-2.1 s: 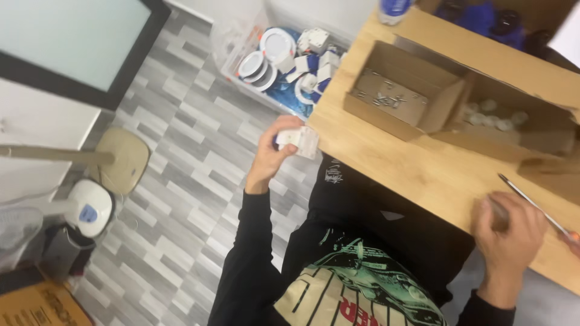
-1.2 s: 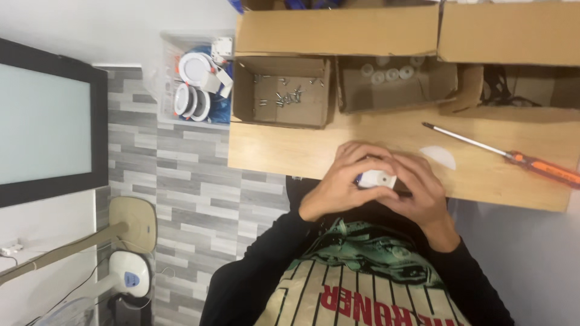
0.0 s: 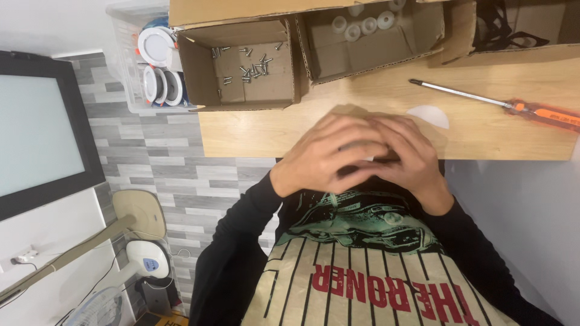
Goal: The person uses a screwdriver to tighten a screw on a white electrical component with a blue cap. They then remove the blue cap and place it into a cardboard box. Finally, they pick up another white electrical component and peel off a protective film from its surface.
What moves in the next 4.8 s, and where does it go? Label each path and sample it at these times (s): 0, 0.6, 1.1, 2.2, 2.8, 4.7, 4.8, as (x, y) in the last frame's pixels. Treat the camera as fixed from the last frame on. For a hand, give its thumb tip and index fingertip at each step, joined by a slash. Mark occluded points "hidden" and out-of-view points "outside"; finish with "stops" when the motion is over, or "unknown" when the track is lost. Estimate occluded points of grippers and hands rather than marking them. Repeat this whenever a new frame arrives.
white electrical component with blue cap: (367, 158) (371, 144) hidden hidden hidden (334, 151) (334, 152)
orange-handled screwdriver: (507, 105) (507, 105) (507, 105) (507, 105) (507, 105) (511, 118) (511, 118)
left hand: (379, 169)/(391, 156) (393, 159)/(374, 138) (371, 154)/(377, 152) (378, 170)/(385, 162) (377, 153)/(371, 145) (334, 176)/(348, 142) (336, 179)/(345, 144)

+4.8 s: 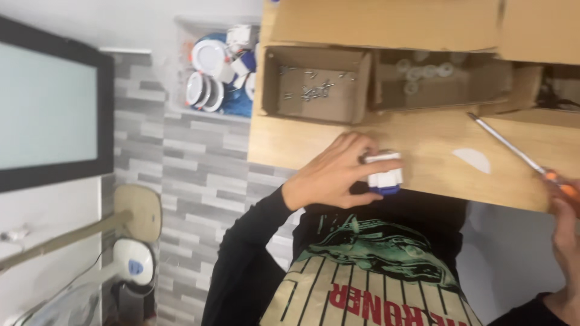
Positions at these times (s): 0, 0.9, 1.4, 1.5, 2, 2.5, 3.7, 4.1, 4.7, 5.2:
white electrical component with blue cap: (384, 172) (408, 151) stops
orange-handled screwdriver: (542, 170) (510, 211) (506, 208) (503, 209) (498, 207) (496, 207) (501, 208) (505, 207) (502, 212) (500, 215)
left hand: (380, 198)/(399, 165) (417, 166)/(422, 138) (417, 168)/(423, 140) (417, 168)/(422, 140) (414, 168)/(422, 141) (413, 168)/(421, 141) (415, 168)/(422, 140) (418, 168)/(423, 140) (417, 166)/(421, 139) (414, 165)/(423, 138)
right hand: (557, 197)/(553, 184) (577, 238)/(570, 222) (567, 233)/(562, 217) (568, 232)/(554, 216) (539, 235)/(548, 217) (539, 221)/(538, 210) (547, 219)/(547, 211) (551, 230)/(554, 211) (548, 230)/(550, 214) (535, 240)/(545, 229)

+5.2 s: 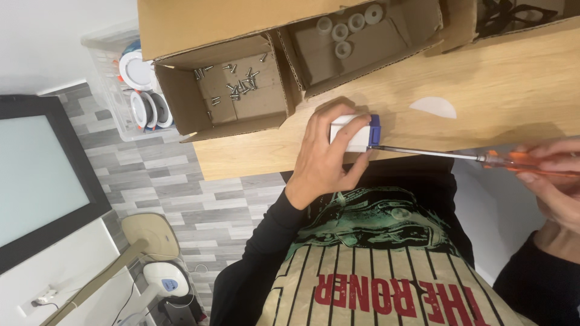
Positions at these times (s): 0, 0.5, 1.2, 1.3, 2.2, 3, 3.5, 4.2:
white electrical component with blue cap: (355, 133) (355, 133) (356, 139) (356, 141) (356, 141) (356, 151) (363, 157) (354, 135)
orange-handled screwdriver: (480, 158) (479, 158) (479, 155) (477, 154) (481, 148) (481, 121) (489, 122) (505, 129)
left hand: (367, 145)/(366, 117) (365, 147)/(367, 117) (369, 151)/(363, 119) (368, 151)/(362, 122) (371, 152)/(362, 124) (379, 153)/(369, 136) (320, 146)/(313, 144) (374, 170)/(353, 117)
right hand: (522, 174)/(530, 162) (524, 171)/(529, 159) (515, 174)/(540, 156) (526, 169)/(532, 150) (527, 156)/(532, 150) (517, 134)/(526, 124) (530, 140)/(537, 126) (574, 148)/(565, 129)

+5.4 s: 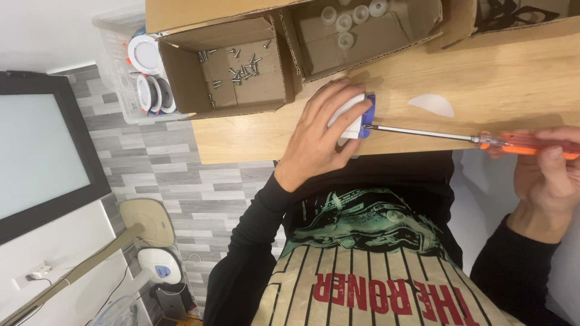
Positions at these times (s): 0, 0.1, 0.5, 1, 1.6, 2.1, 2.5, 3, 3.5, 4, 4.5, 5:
orange-handled screwdriver: (475, 139) (474, 139) (472, 140) (467, 143) (465, 146) (465, 145) (467, 145) (465, 146) (467, 145) (472, 145) (470, 146) (467, 149)
left hand: (362, 128)/(367, 103) (360, 128)/(368, 103) (360, 127)/(370, 106) (378, 137)/(372, 107) (379, 136)/(373, 106) (380, 136)/(373, 105) (379, 136)/(373, 105) (379, 136)/(372, 106) (379, 139)/(371, 106) (364, 132)/(371, 106) stops
right hand: (550, 150)/(543, 136) (550, 151)/(541, 136) (548, 149)/(534, 134) (520, 157)/(522, 136) (516, 148)/(507, 141) (525, 148)/(505, 136) (512, 154)/(518, 147) (514, 151)/(516, 138) (531, 142)/(506, 133) (511, 160)/(526, 141) (509, 161)/(526, 145) (525, 144)/(518, 136)

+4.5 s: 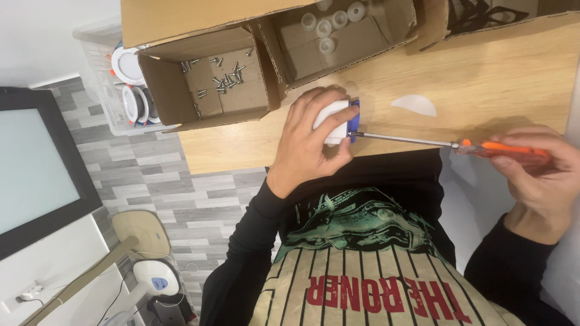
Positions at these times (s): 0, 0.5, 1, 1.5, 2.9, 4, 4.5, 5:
orange-handled screwdriver: (454, 145) (451, 148) (453, 143) (454, 142) (463, 138) (483, 125) (480, 131) (467, 132)
left hand: (347, 136)/(354, 112) (348, 135)/(356, 113) (348, 134)/(355, 113) (348, 134)/(356, 113) (356, 131)/(356, 115) (319, 157)/(310, 147) (367, 144)/(350, 107) (365, 139)/(350, 126)
right hand: (491, 157)/(507, 142) (505, 141)/(498, 133) (493, 154)/(500, 135) (492, 155)/(504, 136) (497, 151)/(510, 148) (541, 142)/(519, 128) (553, 145)/(544, 124) (541, 143)/(532, 124)

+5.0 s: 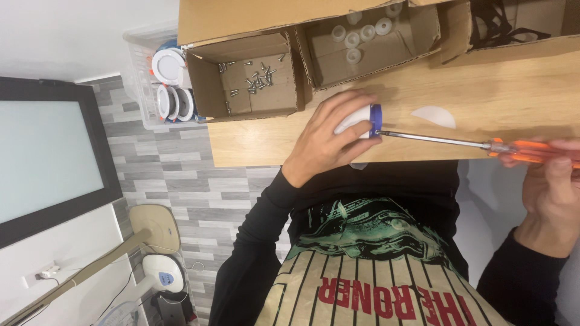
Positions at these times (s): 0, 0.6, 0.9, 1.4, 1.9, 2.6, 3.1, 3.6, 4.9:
orange-handled screwdriver: (485, 146) (479, 151) (475, 153) (474, 150) (472, 150) (473, 151) stops
left hand: (382, 140)/(369, 125) (378, 137)/(378, 127) stops
right hand: (562, 160)/(553, 141) (557, 160)/(539, 141) (532, 163)/(528, 146) (520, 173)/(527, 158) (514, 164)/(530, 150) (516, 168)/(525, 147) (513, 169)/(534, 154) (517, 164)/(528, 149) (521, 167)/(534, 151)

